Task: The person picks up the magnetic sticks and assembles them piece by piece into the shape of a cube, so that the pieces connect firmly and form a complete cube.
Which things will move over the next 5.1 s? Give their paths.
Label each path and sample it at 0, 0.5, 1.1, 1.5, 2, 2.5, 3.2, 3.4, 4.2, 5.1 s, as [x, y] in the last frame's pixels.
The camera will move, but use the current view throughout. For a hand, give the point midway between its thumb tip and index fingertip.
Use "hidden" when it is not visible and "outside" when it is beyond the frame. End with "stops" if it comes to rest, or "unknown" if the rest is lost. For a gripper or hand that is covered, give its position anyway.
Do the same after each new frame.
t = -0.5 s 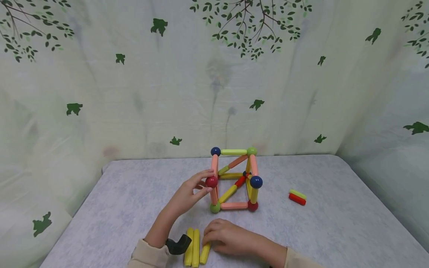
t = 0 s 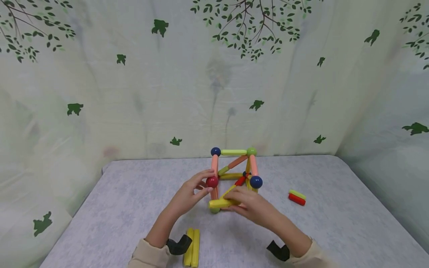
long yellow magnetic stick: [225, 203] [236, 182] stops
long yellow magnetic stick: [188, 247] [188, 247] [188, 247] [188, 247] [203, 246] [214, 216] [229, 200] [231, 200] [229, 193] [230, 192]
short red magnetic stick: [297, 199] [297, 199] [297, 199] [296, 199] [295, 199] [277, 197] [244, 202] stops
left hand: [207, 181] [208, 181] [204, 186] [186, 231] [206, 239] [211, 207] [218, 199] [221, 200] [212, 185] [217, 227]
right hand: [219, 206] [230, 186] [241, 181] [282, 190] [284, 199] [264, 199] [234, 204] [233, 204] [229, 198] [272, 188]

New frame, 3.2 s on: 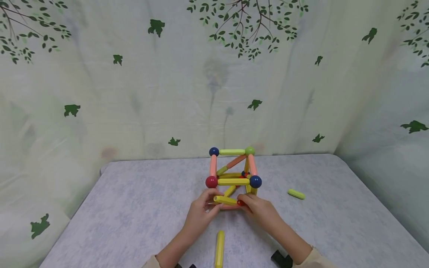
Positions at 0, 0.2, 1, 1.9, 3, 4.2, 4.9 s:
long yellow magnetic stick: [220, 249] [220, 249] [220, 249] [220, 249] [210, 192] [225, 155] [226, 159]
short light green magnetic stick: [296, 194] [296, 194] [296, 194] [296, 194] [265, 164] [243, 170] [242, 171]
left hand: [216, 199] [220, 200] [210, 185] [215, 227] [203, 184] [213, 147] [211, 156]
right hand: [232, 204] [232, 204] [227, 198] [271, 187] [256, 165] [227, 160] [222, 162]

